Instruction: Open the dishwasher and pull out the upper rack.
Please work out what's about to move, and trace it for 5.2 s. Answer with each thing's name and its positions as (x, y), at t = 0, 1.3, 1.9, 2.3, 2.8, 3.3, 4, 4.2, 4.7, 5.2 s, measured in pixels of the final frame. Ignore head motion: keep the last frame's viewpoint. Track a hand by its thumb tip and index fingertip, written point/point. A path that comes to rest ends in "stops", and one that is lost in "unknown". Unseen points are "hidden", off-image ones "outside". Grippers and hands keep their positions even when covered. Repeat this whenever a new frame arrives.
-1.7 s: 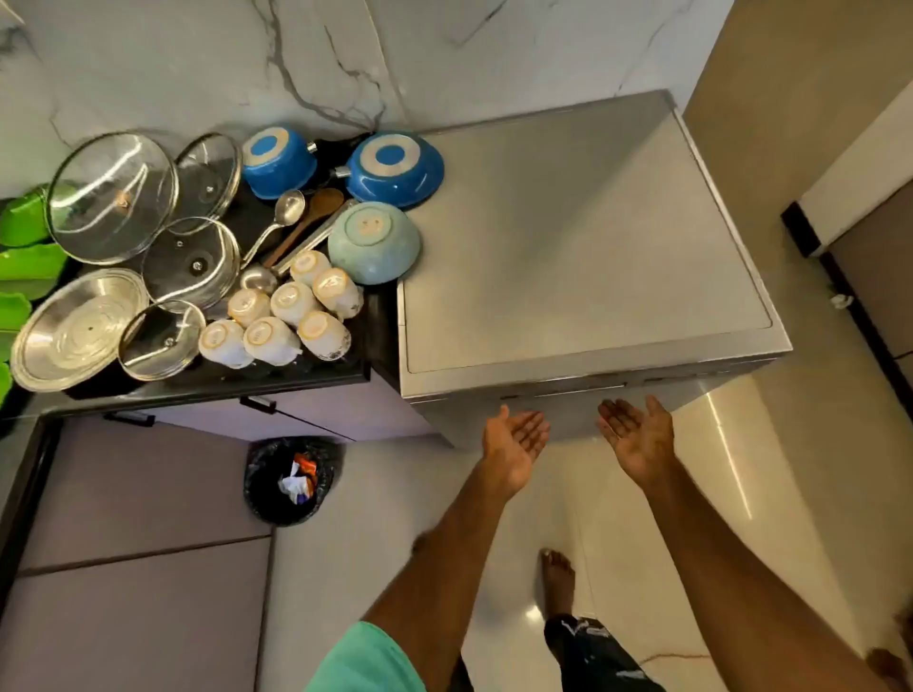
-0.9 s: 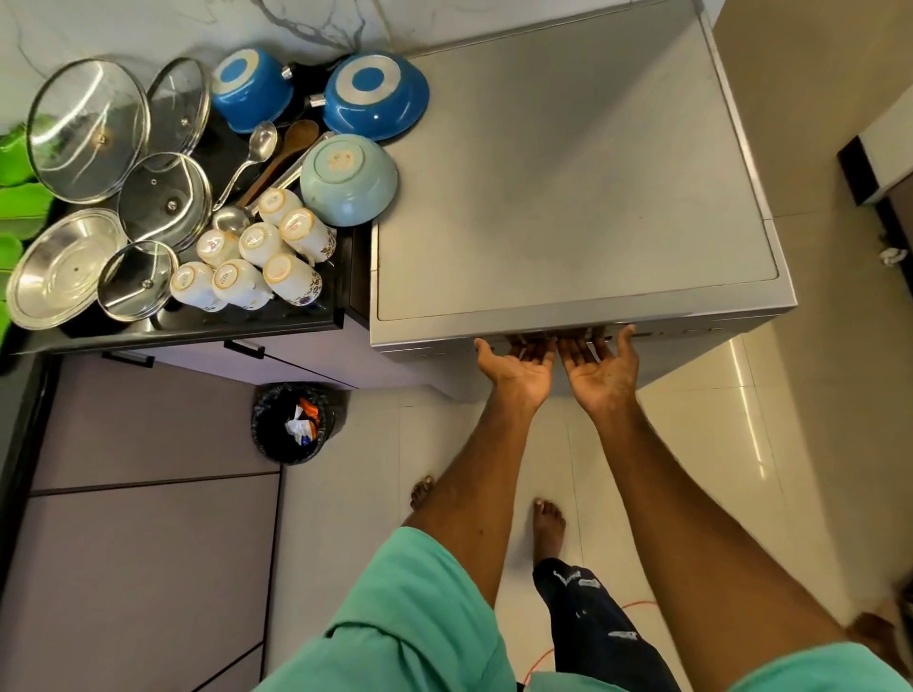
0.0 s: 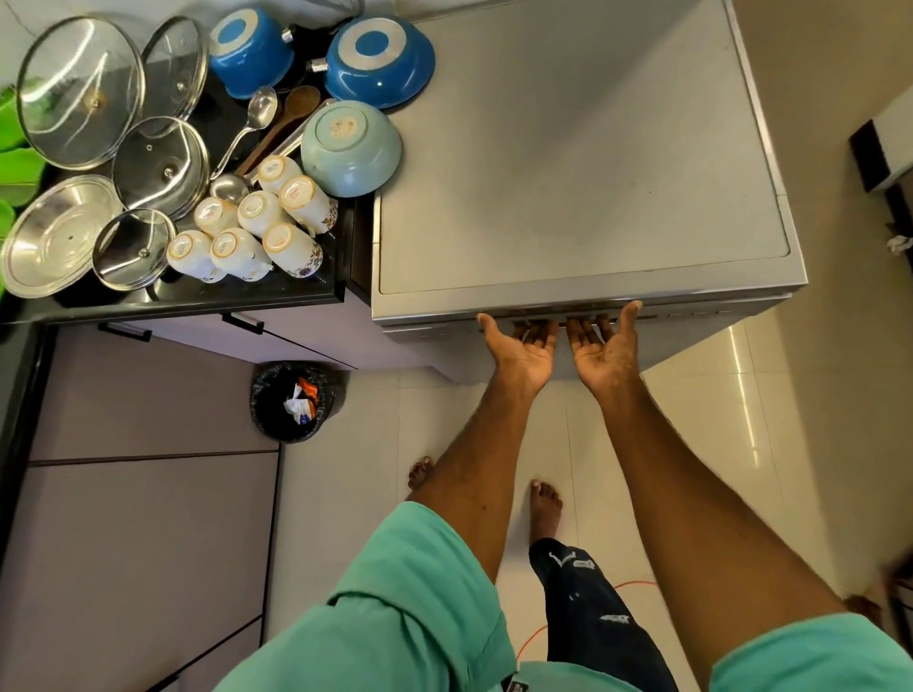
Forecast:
steel dishwasher door: (564, 347) (576, 487) (561, 473) stops
grey wire upper rack: hidden (539, 315) (539, 315) (539, 315) (539, 315) (539, 315) (550, 302) (550, 298) (554, 324) (556, 370)
left hand: (485, 306)/(528, 317) (532, 588)/(532, 550) (511, 598)/(523, 568) (507, 590)/(517, 564) (516, 546)/(514, 538) (502, 360)/(511, 368) (488, 319)/(500, 323) (488, 317)/(497, 316) (487, 375)/(497, 372) (490, 449)/(501, 452)
right hand: (625, 298)/(592, 306) (570, 574)/(587, 555) (559, 586)/(574, 566) (555, 575)/(570, 560) (553, 545)/(565, 537) (568, 367)/(560, 368) (602, 308)/(590, 311) (598, 305)/(588, 309) (605, 365)/(599, 363) (618, 449)/(614, 443)

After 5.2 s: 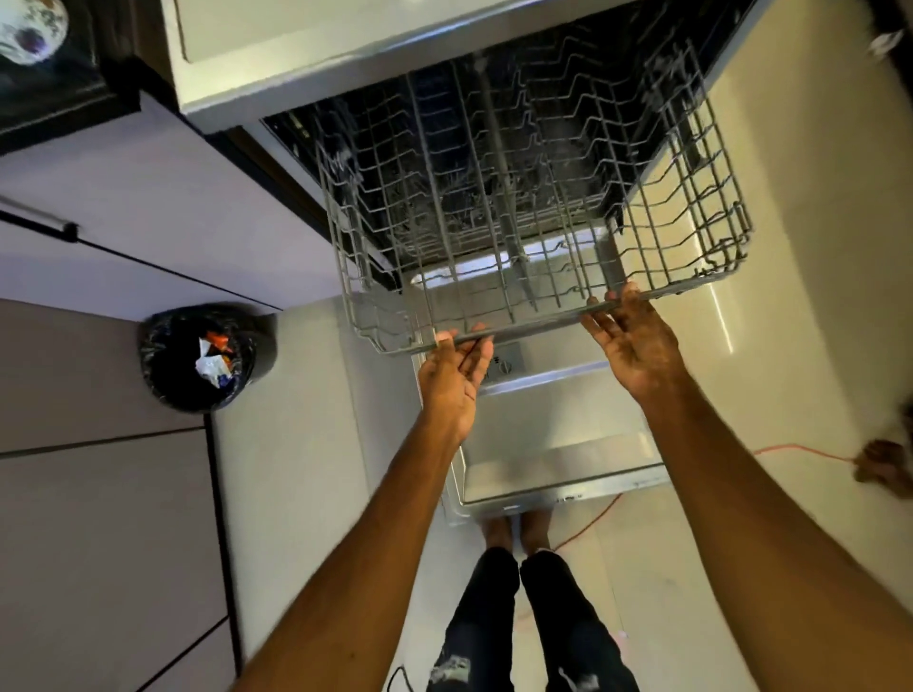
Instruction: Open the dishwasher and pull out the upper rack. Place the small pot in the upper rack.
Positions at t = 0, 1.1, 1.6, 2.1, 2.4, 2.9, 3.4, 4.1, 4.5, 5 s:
grey wire upper rack: (521, 200) (547, 276) (550, 272) (551, 295) stops
left hand: (447, 335)/(464, 335) (489, 484)/(499, 476) (492, 488)/(509, 494) (470, 546)/(482, 565) (360, 568)/(378, 573) (48, 486)/(99, 481) outside outside outside outside
right hand: (628, 288)/(619, 288) (676, 442)/(664, 434) (675, 447)/(664, 445) (565, 520)/(554, 520) (472, 514)/(466, 512) (210, 406)/(217, 404) outside outside outside outside

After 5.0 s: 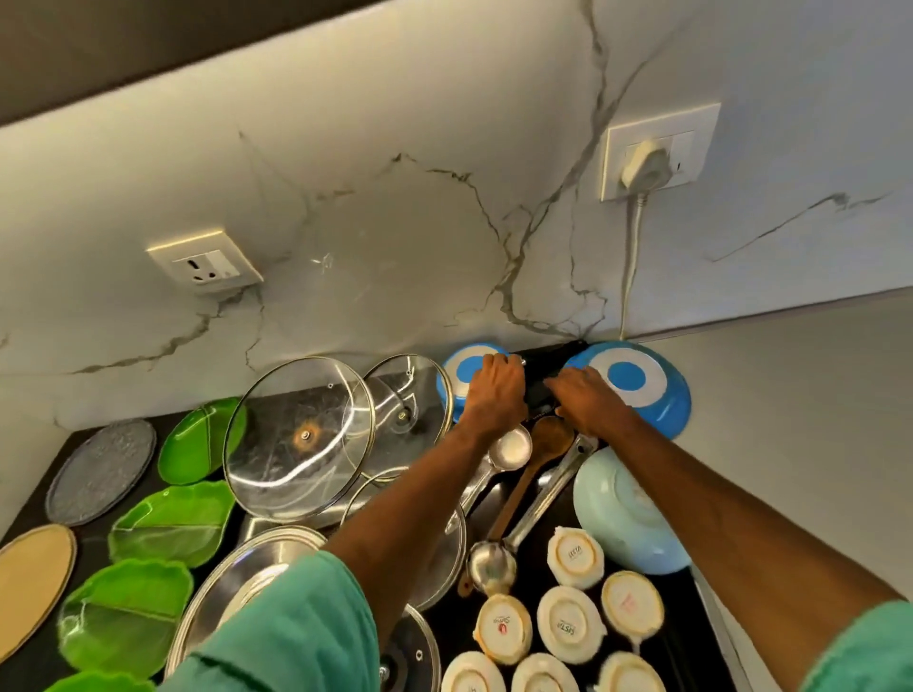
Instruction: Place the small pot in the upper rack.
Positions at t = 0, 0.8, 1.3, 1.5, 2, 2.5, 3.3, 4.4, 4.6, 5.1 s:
small blue saucepan: (471, 374) (472, 378) (486, 373) (495, 365) (545, 333) (906, 638) outside outside outside outside
blue frying pan: (633, 385) (671, 382) (683, 377) (689, 372) (734, 338) outside outside outside outside outside
left hand: (515, 396)/(513, 369) (525, 368)/(524, 349) (538, 356)/(534, 341) (541, 358)/(541, 328) (561, 326)/(562, 308) (827, 549)/(874, 528) outside outside outside outside
right hand: (560, 408)/(551, 388) (602, 401)/(583, 377) (619, 403)/(606, 374) (641, 405)/(626, 378) (716, 377)/(707, 346) outside unknown

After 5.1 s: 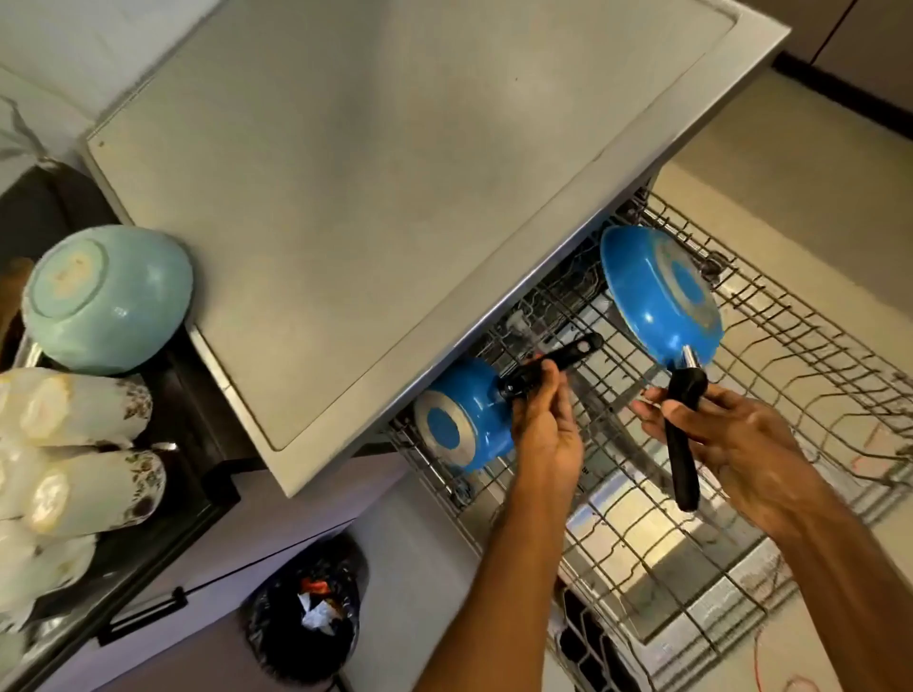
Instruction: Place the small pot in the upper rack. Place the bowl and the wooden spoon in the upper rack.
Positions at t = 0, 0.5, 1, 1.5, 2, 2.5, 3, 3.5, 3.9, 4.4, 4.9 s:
small blue saucepan: (464, 415) (462, 403) (449, 400) (474, 410) (474, 410) (470, 410) (441, 443) stops
blue frying pan: (662, 295) (635, 313) (612, 285) (613, 294) (605, 296) (603, 310) stops
pale turquoise bowl: (107, 297) (107, 297) (107, 297) (107, 297) (107, 297) (107, 297) (107, 297) (107, 297) (107, 297) (109, 300) (138, 267)
left hand: (566, 374)/(555, 375) (526, 328)/(537, 335) (531, 350)/(545, 357) (499, 364)/(493, 362) (502, 393)/(476, 359) (513, 446)/(460, 386) (460, 499)/(457, 455) outside outside outside outside
right hand: (672, 413)/(661, 390) (637, 385)/(622, 372) (550, 314)/(544, 304) (528, 324)/(539, 337) (532, 349)/(550, 364) (522, 402)/(518, 417) (482, 448)/(474, 451) outside outside (83, 315)/(144, 323) (29, 264)/(140, 275)

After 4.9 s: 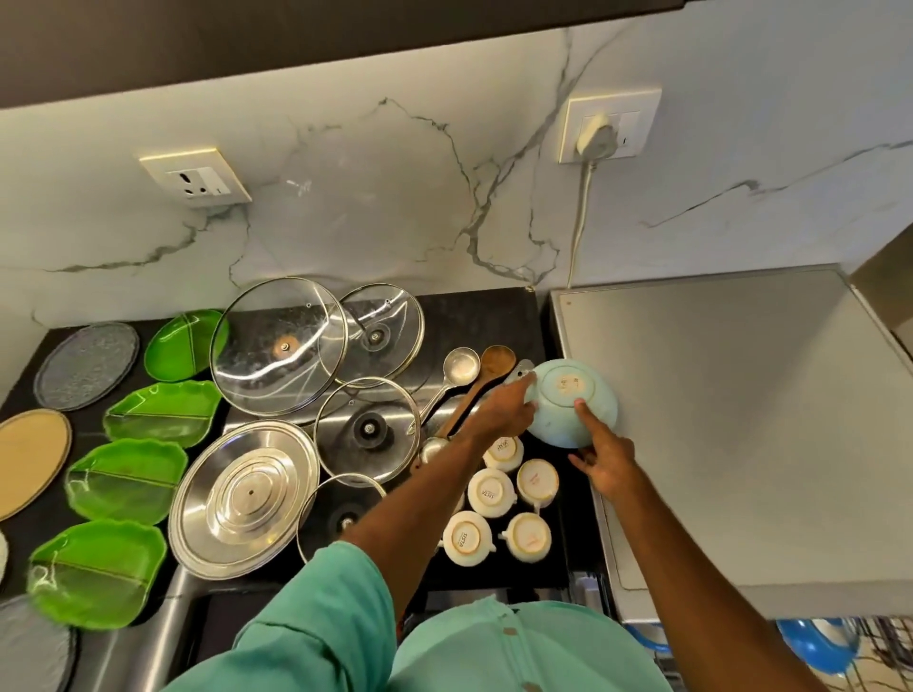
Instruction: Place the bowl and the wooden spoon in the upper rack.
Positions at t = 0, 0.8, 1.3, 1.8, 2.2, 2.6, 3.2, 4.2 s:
pale turquoise bowl: (571, 402) (563, 386) (575, 382) (607, 406) (673, 553) outside outside outside
wooden spoon: (474, 390) (474, 388) (486, 367) (527, 355) (580, 540) outside outside outside
left hand: (532, 401)/(529, 371) (465, 404)/(461, 402) (482, 378)/(479, 382) (529, 372)/(525, 376) (589, 556)/(591, 559) outside outside outside
right hand: (576, 406)/(587, 421) (598, 378)/(593, 374) (614, 379)/(607, 370) (663, 425)/(647, 406) (744, 642)/(722, 608) outside outside outside

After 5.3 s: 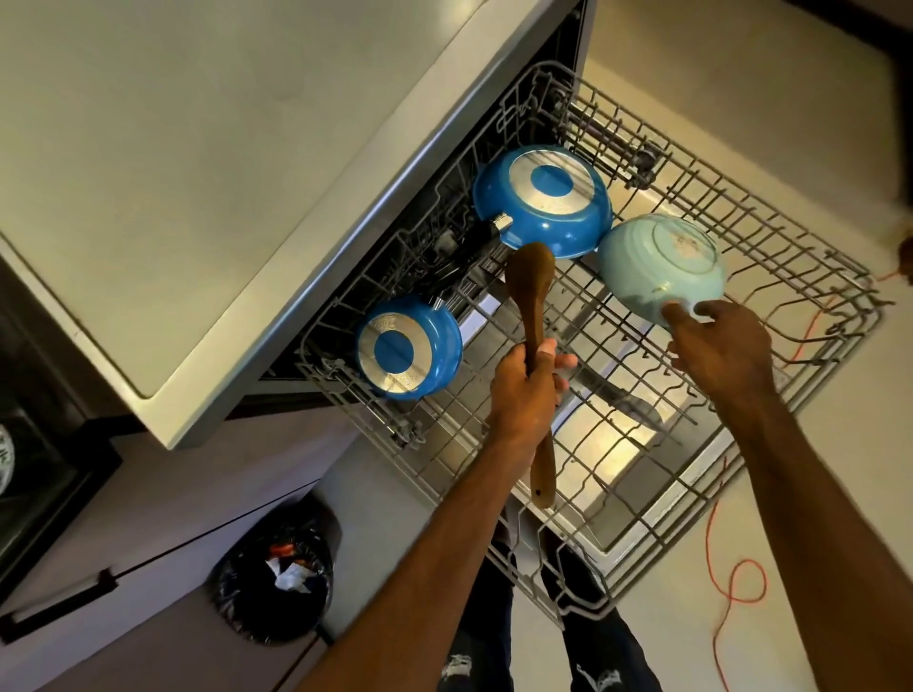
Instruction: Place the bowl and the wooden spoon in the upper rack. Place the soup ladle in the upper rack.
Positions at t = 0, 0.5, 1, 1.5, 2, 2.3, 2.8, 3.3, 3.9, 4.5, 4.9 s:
wooden spoon: (536, 364) (552, 340) (548, 324) (544, 323) (540, 366) (540, 366) (540, 366) hidden hidden hidden hidden
left hand: (549, 345)/(561, 350) (550, 334)/(565, 333) (518, 348)/(519, 333) (505, 346)/(504, 329) (451, 410)/(468, 402) (86, 576)/(136, 547) outside outside outside outside outside
right hand: (666, 289)/(688, 304) (566, 379)/(559, 368) (558, 343)/(550, 342) (543, 340)/(542, 329) (529, 390)/(509, 372) (128, 548)/(125, 508) outside outside outside outside outside

